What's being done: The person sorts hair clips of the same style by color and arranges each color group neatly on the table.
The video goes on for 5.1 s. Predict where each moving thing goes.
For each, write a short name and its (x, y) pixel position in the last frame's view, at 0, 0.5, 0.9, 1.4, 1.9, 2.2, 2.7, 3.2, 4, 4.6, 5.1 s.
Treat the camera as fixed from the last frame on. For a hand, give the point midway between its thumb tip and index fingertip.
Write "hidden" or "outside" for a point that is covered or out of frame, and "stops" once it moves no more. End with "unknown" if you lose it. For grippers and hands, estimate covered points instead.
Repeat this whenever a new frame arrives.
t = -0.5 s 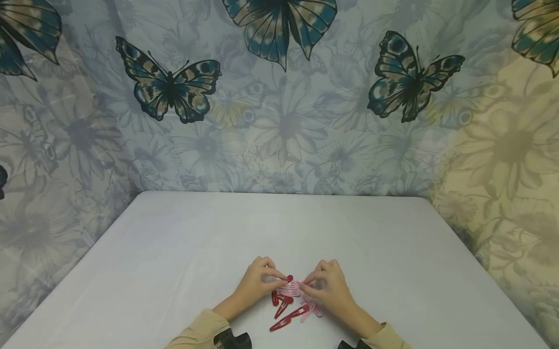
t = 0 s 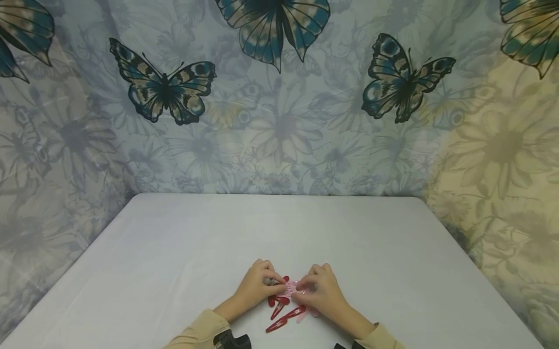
pink snap hair clip: (287, 287) (287, 288) (287, 288) (286, 287) (285, 285) (281, 282) (281, 280) (280, 277) (260, 255) (216, 230) (202, 228)
left hand: (294, 288) (292, 288) (291, 288) (290, 288) (287, 289) (288, 287) (287, 286) (287, 281) (267, 262) (224, 232) (208, 229)

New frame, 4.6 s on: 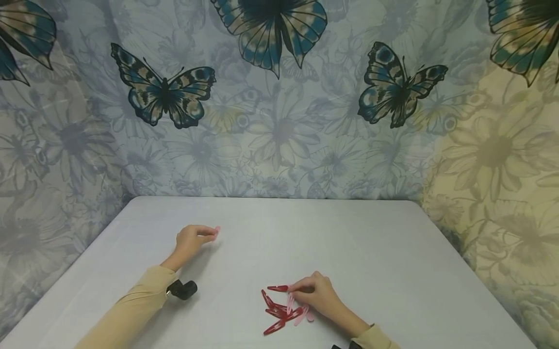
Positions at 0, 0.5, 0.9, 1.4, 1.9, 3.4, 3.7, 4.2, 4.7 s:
pink snap hair clip: (215, 233) (200, 230) stops
pink snap hair clip: (290, 302) (291, 302) (291, 302) (291, 302) (290, 301) (296, 284) (288, 274) (269, 257) (253, 248)
left hand: (223, 234) (207, 231) (203, 233) (203, 234) (204, 232) (202, 236) stops
right hand: (298, 294) (298, 295) (299, 295) (299, 295) (300, 292) (302, 275) (293, 269) (274, 253) (257, 239)

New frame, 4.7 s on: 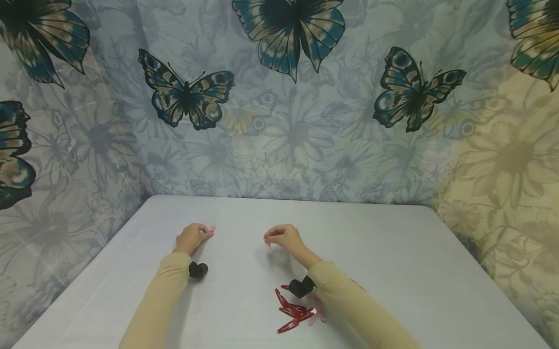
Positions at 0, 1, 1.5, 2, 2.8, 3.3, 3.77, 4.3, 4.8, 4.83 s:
pink snap hair clip: (268, 247) (228, 234) (220, 233) stops
right hand: (272, 239) (235, 230) (227, 230) (225, 230) (226, 230) (228, 229) (229, 216) (248, 208) (258, 224) (259, 225)

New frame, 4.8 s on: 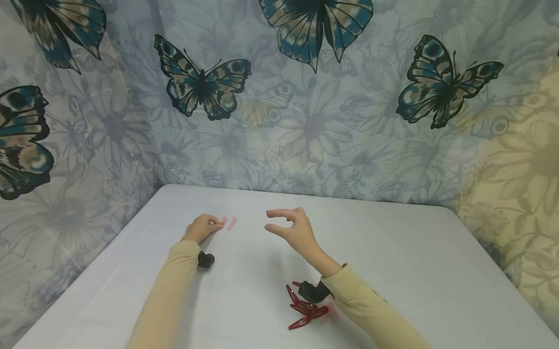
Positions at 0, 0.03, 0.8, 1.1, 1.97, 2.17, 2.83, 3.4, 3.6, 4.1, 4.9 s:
right hand: (273, 220) (274, 222) (330, 261) (342, 269) (340, 279) (337, 280) (336, 286) (336, 286) (338, 286) (340, 274) (340, 277)

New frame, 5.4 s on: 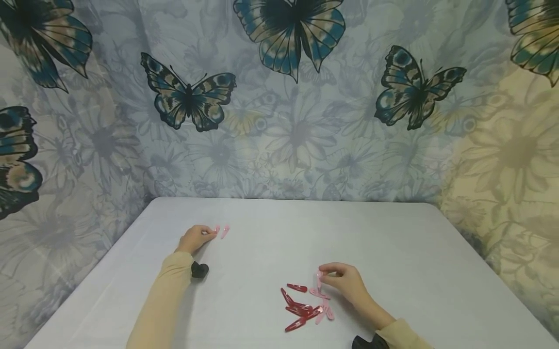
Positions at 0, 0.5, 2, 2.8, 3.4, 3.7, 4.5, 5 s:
pink snap hair clip: (319, 281) (314, 271) (255, 223) (237, 231) stops
right hand: (328, 274) (320, 265) (264, 219) (245, 226) stops

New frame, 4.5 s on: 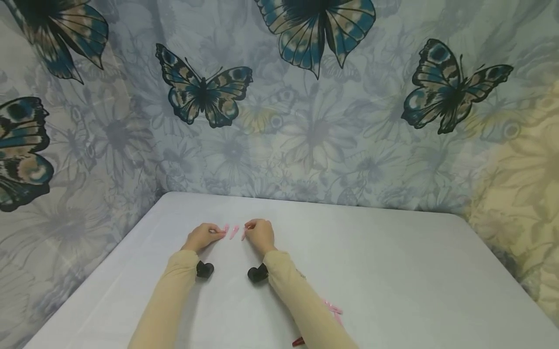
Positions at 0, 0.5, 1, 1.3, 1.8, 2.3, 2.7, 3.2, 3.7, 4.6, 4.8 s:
right hand: (254, 230) (255, 230) (254, 228) (255, 228) (261, 233) (277, 240) (307, 258) (334, 282) (333, 290) (329, 303) (329, 302)

